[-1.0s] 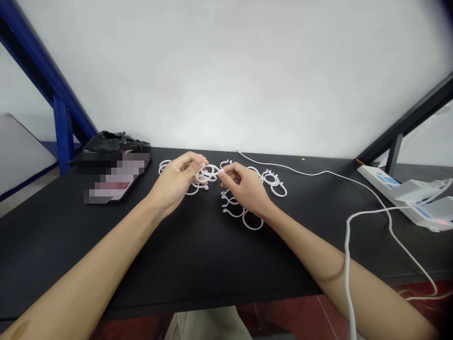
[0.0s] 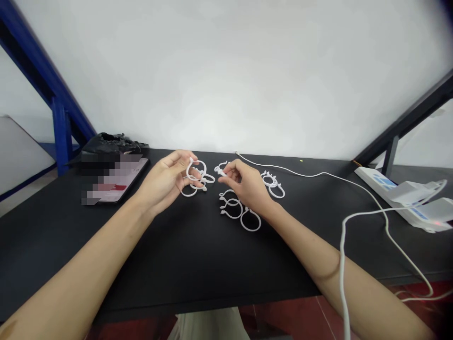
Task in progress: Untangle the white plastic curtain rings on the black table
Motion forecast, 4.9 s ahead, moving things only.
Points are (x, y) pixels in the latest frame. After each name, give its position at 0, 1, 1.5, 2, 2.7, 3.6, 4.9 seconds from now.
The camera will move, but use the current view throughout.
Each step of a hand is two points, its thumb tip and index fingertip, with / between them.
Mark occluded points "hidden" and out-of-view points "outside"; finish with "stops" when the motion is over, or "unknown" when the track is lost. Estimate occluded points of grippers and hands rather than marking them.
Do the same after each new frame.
white plastic curtain ring: (223, 172) (232, 178) (229, 179) (233, 181) (229, 182) hidden hidden
white plastic curtain ring: (231, 198) (232, 200) (213, 176) (200, 166) hidden hidden hidden
white plastic curtain ring: (251, 220) (251, 220) (251, 220) (251, 220) (251, 220) (251, 220) (249, 206)
left hand: (197, 156)/(196, 162) (224, 197)/(227, 197) (207, 175)/(210, 172) (192, 167)/(194, 165) (226, 219)/(219, 214) (226, 208)/(230, 206) (222, 202)/(228, 204)
right hand: (220, 178)/(224, 174) (229, 168)/(232, 170) (229, 173)/(226, 171) (228, 175)/(226, 174) (229, 172)/(229, 177) (220, 174)/(214, 166) (250, 207)/(242, 209)

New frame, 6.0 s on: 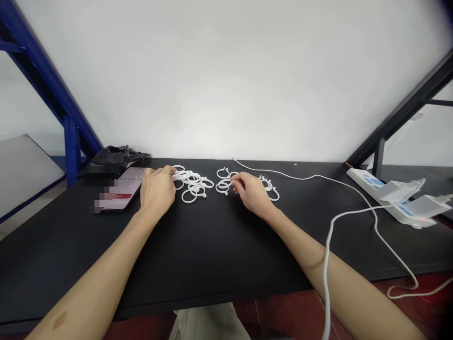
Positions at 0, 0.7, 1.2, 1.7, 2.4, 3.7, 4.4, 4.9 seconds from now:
white plastic curtain ring: hidden hidden hidden hidden (212, 176) (212, 189) hidden hidden
pile of white curtain rings: (185, 182) (187, 183) (184, 179) (172, 176) stops
left hand: (173, 173)/(176, 171) (182, 181)/(184, 172) (213, 189)/(214, 179) (205, 190)/(194, 173) (212, 179)/(212, 186) (221, 194)/(219, 183) (209, 190)/(210, 182) (210, 194)/(214, 190)
right hand: (234, 181)/(231, 182) (217, 193)/(218, 191) (225, 186)/(222, 178) (224, 188)/(219, 184) (216, 186)/(213, 186) (225, 180)/(216, 184) (220, 190)/(217, 178) (215, 192)/(212, 194)

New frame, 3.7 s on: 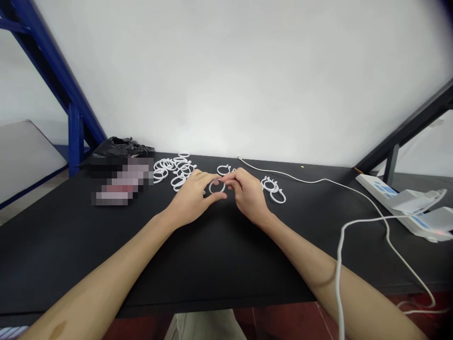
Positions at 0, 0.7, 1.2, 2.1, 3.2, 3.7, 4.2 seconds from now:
left hand: (226, 193)/(224, 182) (213, 188)/(214, 180) (214, 192)/(218, 189) (217, 186)/(218, 188) (223, 196)/(222, 182) (197, 172)/(194, 159) (214, 192)/(219, 184)
right hand: (231, 178)/(221, 182) (224, 189)/(221, 176) (219, 190)/(215, 192) (227, 176)/(225, 174) (221, 180)/(220, 184) (244, 187)/(246, 186) (220, 188)/(219, 186)

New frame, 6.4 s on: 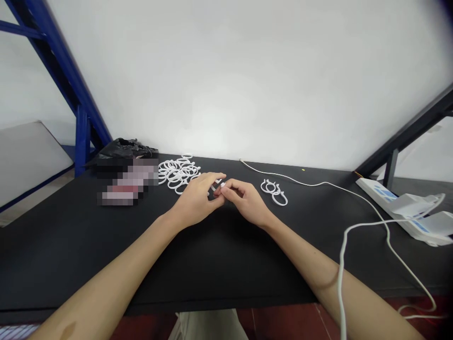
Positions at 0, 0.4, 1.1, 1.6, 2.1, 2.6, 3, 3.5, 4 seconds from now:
white plastic curtain ring: hidden hidden (235, 194) (216, 190) (217, 192) hidden hidden hidden hidden
white plastic curtain ring: (270, 187) (270, 187) (270, 187) (270, 187) (270, 187) (266, 181) (222, 195) (219, 190) (223, 193)
left hand: (221, 193)/(226, 177) (220, 197)/(227, 168) (204, 178)/(203, 165) (221, 197)/(227, 183) (229, 197)/(226, 192) (212, 181)/(208, 169) (230, 199)/(229, 188) (230, 197)/(228, 188) (231, 202)/(229, 187)
right hand: (221, 189)/(220, 197) (221, 192)/(216, 187) (225, 191)/(234, 190) (227, 192)/(218, 191) (223, 187)/(223, 193) (261, 182)/(268, 183) (225, 188)/(225, 188) (226, 186)/(226, 186) (224, 187)/(228, 192)

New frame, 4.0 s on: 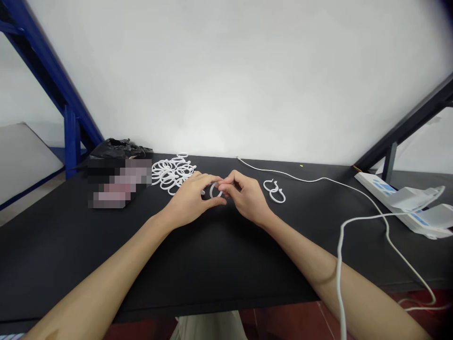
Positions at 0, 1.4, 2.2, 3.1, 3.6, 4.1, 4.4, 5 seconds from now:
white plastic curtain ring: (271, 186) (216, 193) (212, 176) (213, 180) (215, 183) hidden hidden hidden
white plastic curtain ring: (277, 195) (225, 199) (216, 190) (218, 195) (225, 174) (229, 182) (224, 182) (227, 175)
pile of white curtain rings: (173, 173) (173, 173) (173, 173) (173, 173) (173, 173) (173, 178) (178, 176) (181, 184)
left hand: (226, 200)/(224, 185) (216, 184)/(221, 191) (218, 174)/(216, 171) (221, 182)/(219, 182) (226, 191)/(221, 186) (193, 171)/(183, 156) (193, 171)/(183, 160) (198, 165)/(187, 165)
right hand: (218, 185)/(222, 190) (220, 187)/(221, 187) (217, 186)/(220, 179) (222, 187)/(227, 189) (230, 173)/(236, 172) (226, 185)/(233, 183) (229, 187)/(227, 186) (235, 176)/(231, 177)

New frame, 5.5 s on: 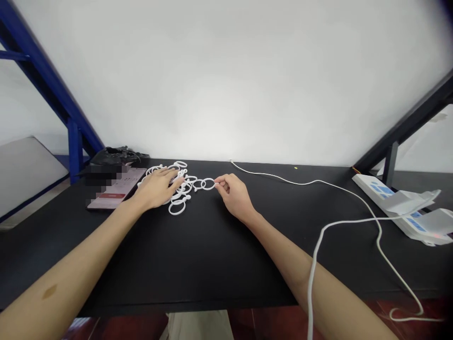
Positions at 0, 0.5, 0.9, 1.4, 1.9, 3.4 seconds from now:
white plastic curtain ring: (208, 184) (206, 186) (206, 185) (203, 176) (192, 174) hidden
left hand: (182, 178)/(180, 171) (187, 181)/(184, 170) (195, 188)/(184, 167) (186, 178)/(182, 170) (191, 184)/(179, 164) (178, 189)/(163, 171)
right hand: (217, 185)/(214, 184) (214, 186)/(213, 186) (214, 186)/(213, 186) (209, 177)/(210, 178) (198, 176)/(198, 175) (183, 190)/(187, 179)

